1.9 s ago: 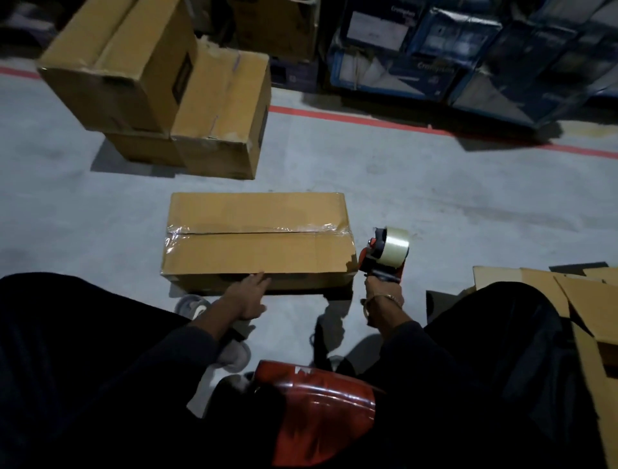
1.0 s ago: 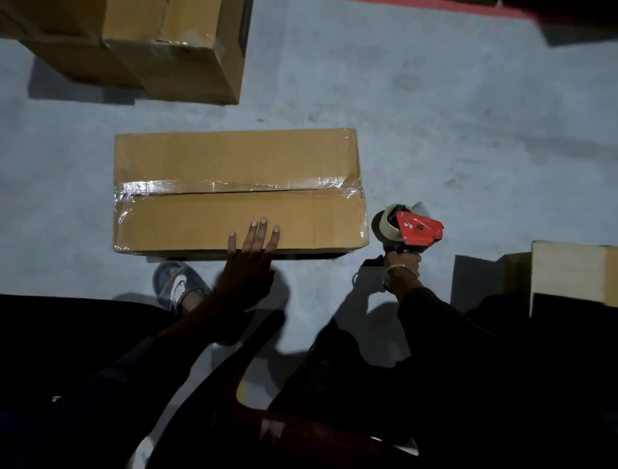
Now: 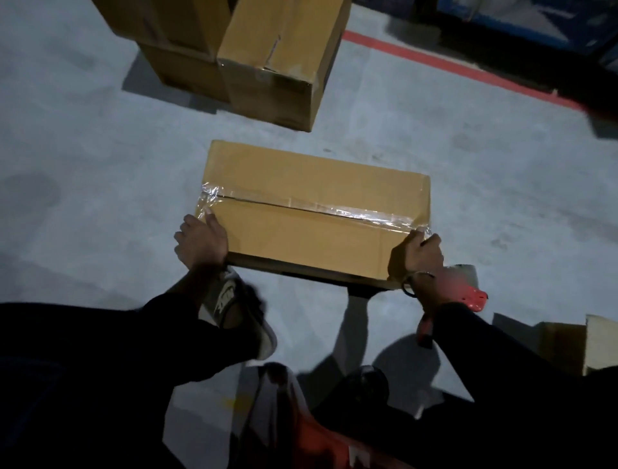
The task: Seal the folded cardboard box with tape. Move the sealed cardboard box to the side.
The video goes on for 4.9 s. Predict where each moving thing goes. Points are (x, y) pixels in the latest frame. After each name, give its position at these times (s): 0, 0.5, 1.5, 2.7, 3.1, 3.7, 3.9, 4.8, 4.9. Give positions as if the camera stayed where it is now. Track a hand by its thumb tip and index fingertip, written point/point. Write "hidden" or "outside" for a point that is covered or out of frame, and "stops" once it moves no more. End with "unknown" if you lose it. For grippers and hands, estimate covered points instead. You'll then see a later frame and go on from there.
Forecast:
taped brown cardboard box: (314, 213) (314, 212) (338, 196) (346, 86) outside outside outside outside outside
left hand: (208, 210)/(193, 223) (219, 152)/(207, 155) (226, 153)/(183, 171) (220, 51)/(189, 85) outside/(211, 15) outside/(251, 27) outside/(240, 3) (309, 61)/(313, 82) (335, 103)/(331, 114)
right hand: (424, 223)/(427, 239) (415, 169)/(419, 167) (444, 181)/(481, 202) outside unknown

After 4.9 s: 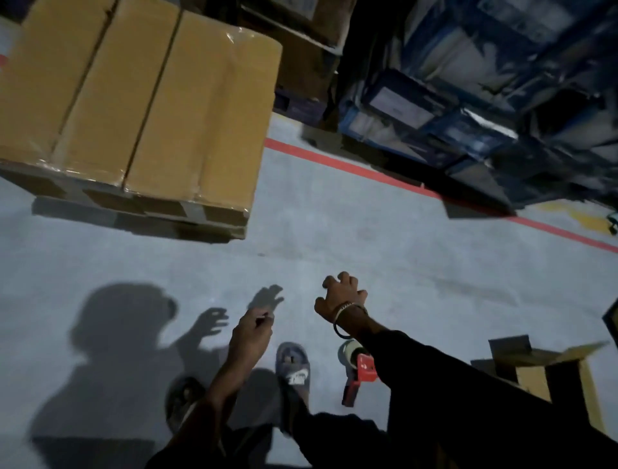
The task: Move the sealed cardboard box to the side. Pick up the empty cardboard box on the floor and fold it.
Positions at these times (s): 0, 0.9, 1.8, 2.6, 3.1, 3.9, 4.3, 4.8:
empty brown cardboard box: hidden outside outside (505, 427) (368, 324) (319, 348) (328, 342) (324, 322)
left hand: (274, 318)/(272, 321) (372, 352)/(365, 342) outside (489, 402)/(487, 386) (328, 337)/(322, 333) (267, 405)/(246, 398) (282, 404)/(281, 411) (288, 376)/(278, 371)
right hand: (321, 303)/(327, 287) (366, 345)/(373, 338) outside outside/(572, 468) (420, 342)/(431, 321) (389, 368)/(397, 355) (382, 393)/(381, 377) (354, 367)/(362, 353)

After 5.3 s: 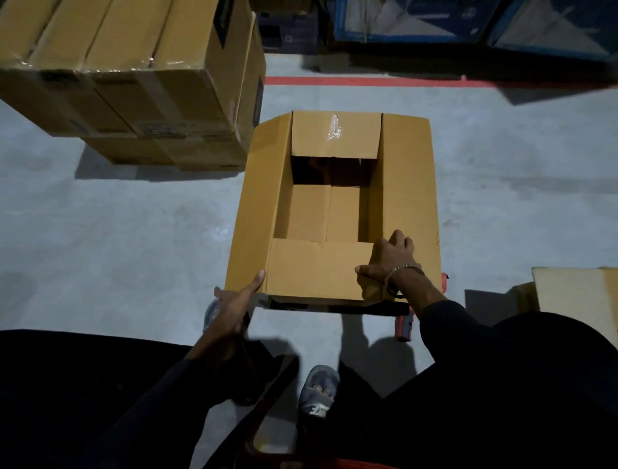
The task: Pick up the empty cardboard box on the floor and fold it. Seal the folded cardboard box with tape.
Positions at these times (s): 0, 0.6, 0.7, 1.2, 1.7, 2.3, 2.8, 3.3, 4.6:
red tape dispenser: (408, 317) (408, 317) (408, 317) (408, 317) (408, 317) (408, 317) (414, 289) (421, 259) (352, 155)
empty brown cardboard box: (333, 208) (350, 211) (354, 209) (339, 211) (329, 209) (319, 213) (323, 210) (327, 207) (315, 199)
left hand: (263, 271)/(226, 288) (269, 272)/(271, 281) (291, 279)/(289, 284) (296, 289)/(296, 286) (298, 282)/(272, 272) (288, 288)/(271, 281) unknown
right hand: (358, 273)/(378, 247) (365, 265)/(380, 241) (374, 263)/(392, 243) (402, 226)/(414, 234) (342, 282)/(370, 279) (372, 267)/(376, 276) unknown

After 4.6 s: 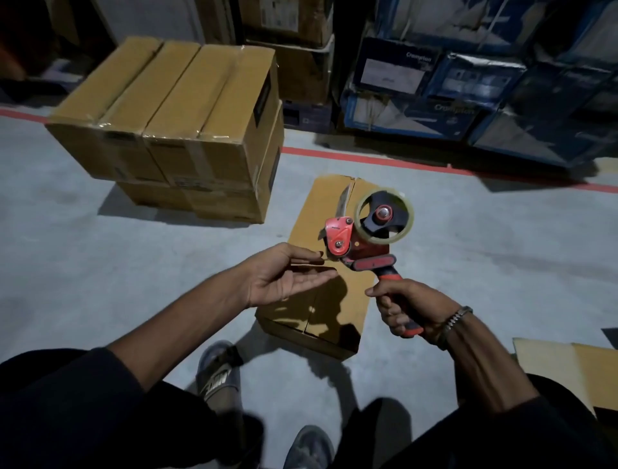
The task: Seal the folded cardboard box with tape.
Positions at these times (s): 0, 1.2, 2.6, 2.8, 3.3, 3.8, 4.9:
red tape dispenser: (367, 235) (314, 280) (284, 327) (286, 328) (287, 325) (285, 332) (367, 345)
left hand: (317, 266)/(326, 266) (243, 279)/(252, 278) (247, 325)/(248, 320) (232, 318)/(243, 315) (256, 315)/(259, 310) (240, 321)/(249, 318) (250, 317)/(257, 315)
right hand: (369, 295)/(393, 302) (356, 322)/(375, 327) (333, 352)/(329, 339) (332, 352)/(329, 339) (331, 352)/(327, 337) (334, 359)/(336, 359) (409, 367)/(417, 365)

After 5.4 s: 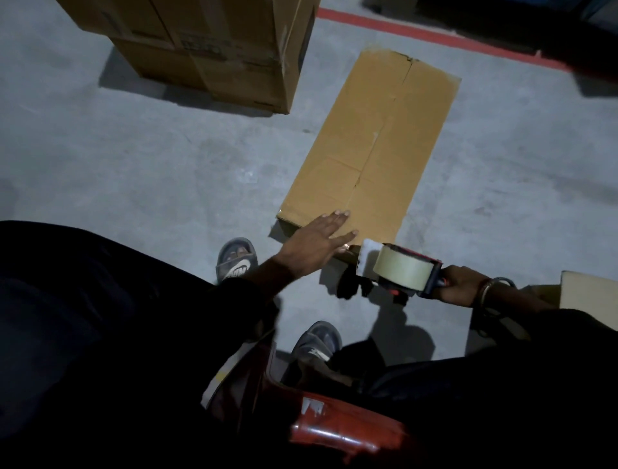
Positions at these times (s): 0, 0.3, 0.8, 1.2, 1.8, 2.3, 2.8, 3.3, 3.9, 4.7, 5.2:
red tape dispenser: (400, 270) (411, 270) (411, 274) (404, 265) (401, 268) (407, 272) (400, 275) (402, 270) (405, 273) (435, 277) (452, 237)
left hand: (340, 247)/(349, 227) (350, 246)/(351, 218) (350, 245)/(351, 217) (351, 245)/(352, 217) (365, 251)/(353, 216) (376, 257)/(356, 214) (378, 255)/(355, 215) (374, 259)/(354, 215) (379, 261)/(355, 216) (377, 256)/(353, 213) (391, 254)/(359, 214)
right hand: (416, 294)/(434, 295) (426, 302)/(445, 301) (442, 305)/(451, 308) (429, 291)/(440, 295) (420, 311)/(422, 320) (430, 319)/(433, 324) (406, 325)/(410, 328) (420, 302)/(431, 305) (420, 305)/(431, 306) (447, 301)/(466, 309) (462, 281)/(465, 290)

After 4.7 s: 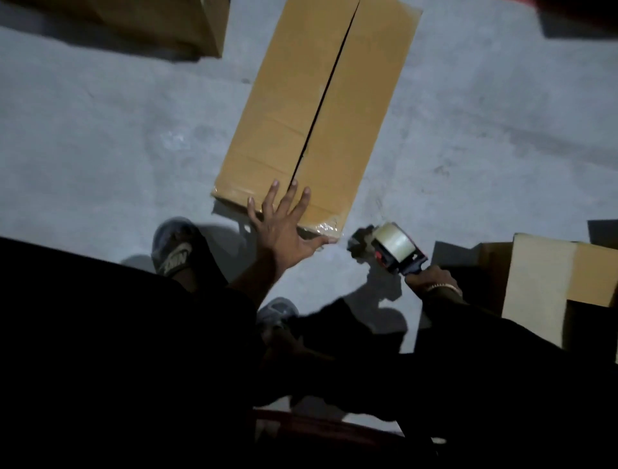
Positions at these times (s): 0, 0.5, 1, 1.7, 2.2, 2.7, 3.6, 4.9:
red tape dispenser: (394, 249) (411, 208) (449, 164) (423, 114) (426, 99) (372, 120) (272, 77) (252, 73)
empty brown cardboard box: (317, 114) (317, 114) (317, 114) (313, 126) (340, 155) (337, 194) (299, 200) (289, 199)
left hand: (332, 235)/(303, 187) (346, 233)/(310, 188) (350, 238)/(331, 192) (287, 205)/(253, 223) (272, 204)/(239, 202) (211, 176)/(205, 157) (182, 112)/(178, 103) (163, 56)/(159, 63)
right hand: (406, 274)/(424, 278) (420, 255)/(423, 263) (453, 234)/(473, 228) (408, 191)/(440, 182) (404, 173)/(433, 164) (377, 196)/(404, 184) (287, 162)/(306, 152) (283, 156)/(298, 157)

